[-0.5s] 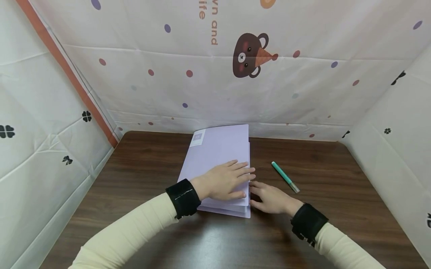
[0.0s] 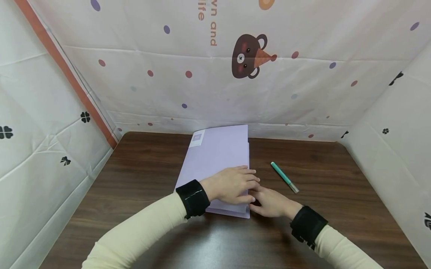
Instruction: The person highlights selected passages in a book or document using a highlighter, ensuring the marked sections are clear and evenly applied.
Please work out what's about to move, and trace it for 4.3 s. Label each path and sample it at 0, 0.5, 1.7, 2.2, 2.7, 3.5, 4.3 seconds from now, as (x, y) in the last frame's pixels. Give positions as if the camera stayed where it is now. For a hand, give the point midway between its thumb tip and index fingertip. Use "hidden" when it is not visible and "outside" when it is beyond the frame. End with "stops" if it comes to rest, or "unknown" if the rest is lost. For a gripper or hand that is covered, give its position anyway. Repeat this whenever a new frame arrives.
lilac folder with clipped pages: (215, 171) (216, 171) (214, 170) (213, 170) (210, 170) (206, 173) (201, 171)
left hand: (258, 194) (257, 201) (248, 195) (245, 188) (239, 181) (200, 165) (164, 160)
right hand: (248, 203) (248, 205) (248, 205) (250, 203) (255, 203) (260, 203) (264, 200)

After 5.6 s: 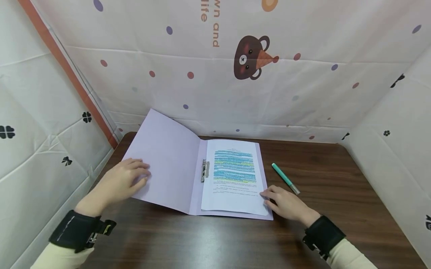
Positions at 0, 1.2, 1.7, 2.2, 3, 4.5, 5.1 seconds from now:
left hand: (146, 179) (175, 195) (177, 197) (178, 198) (179, 195) (203, 190) (217, 191)
right hand: (265, 200) (265, 201) (265, 201) (265, 201) (265, 201) (276, 180) (281, 173)

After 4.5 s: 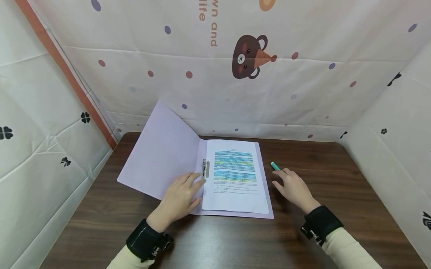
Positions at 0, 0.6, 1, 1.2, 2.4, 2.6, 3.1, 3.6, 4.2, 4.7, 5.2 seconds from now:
green highlighter: (277, 168) (277, 168) (280, 172) (280, 172) (279, 171) (278, 170) (270, 168) (259, 167) (254, 165) (251, 165) (246, 168)
left hand: (203, 191) (218, 191) (225, 187) (227, 185) (230, 183) (230, 183) (231, 184) (232, 185) (233, 186) (235, 187) (237, 187)
right hand: (276, 180) (281, 172) (282, 172) (282, 171) (282, 172) (281, 171) (273, 170) (260, 169) (255, 167) (252, 166) (248, 167)

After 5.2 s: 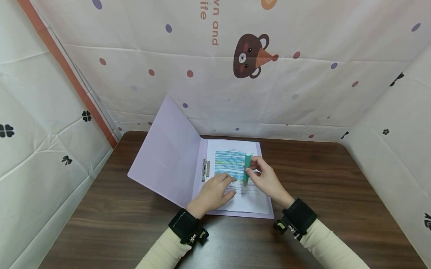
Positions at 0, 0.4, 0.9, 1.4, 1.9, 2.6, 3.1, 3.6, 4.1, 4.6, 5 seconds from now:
green highlighter: (247, 167) (245, 168) (244, 168) (245, 169) (249, 173) (251, 178) stops
clear highlighter cap: (244, 183) (239, 184) (233, 183) (231, 182) (229, 183) (228, 183) (229, 183) (228, 186) hidden hidden hidden
right hand: (249, 167) (248, 167) (247, 168) (247, 167) (244, 174) (242, 179) stops

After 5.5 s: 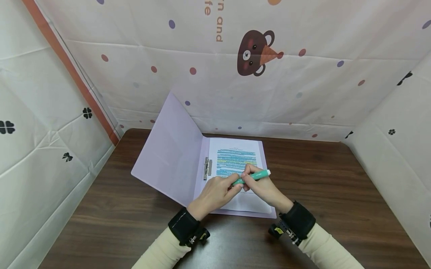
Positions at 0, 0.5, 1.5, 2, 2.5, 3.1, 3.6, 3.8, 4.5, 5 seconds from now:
green highlighter: (253, 177) (252, 178) (258, 175) (263, 173) (264, 172) (266, 171) (269, 170) stops
left hand: (241, 187) (242, 187) (230, 184) (231, 193) (235, 208) (236, 224) (232, 225) (232, 226) (231, 226) (234, 227)
right hand: (244, 180) (244, 180) (254, 174) (258, 172) (261, 171) (263, 170) (266, 168) stops

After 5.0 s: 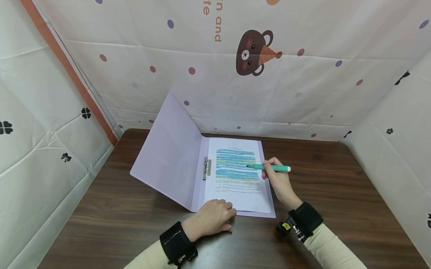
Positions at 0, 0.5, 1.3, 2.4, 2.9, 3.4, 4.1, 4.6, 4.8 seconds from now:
green highlighter: (269, 167) (265, 169) (263, 170) (246, 171) (239, 174) (235, 174) (233, 175) stops
left hand: (233, 227) (235, 221) (226, 210) (219, 205) (218, 204) (216, 204) stops
right hand: (267, 165) (261, 165) (254, 166) (240, 172) (234, 175) (230, 175) (227, 176) stops

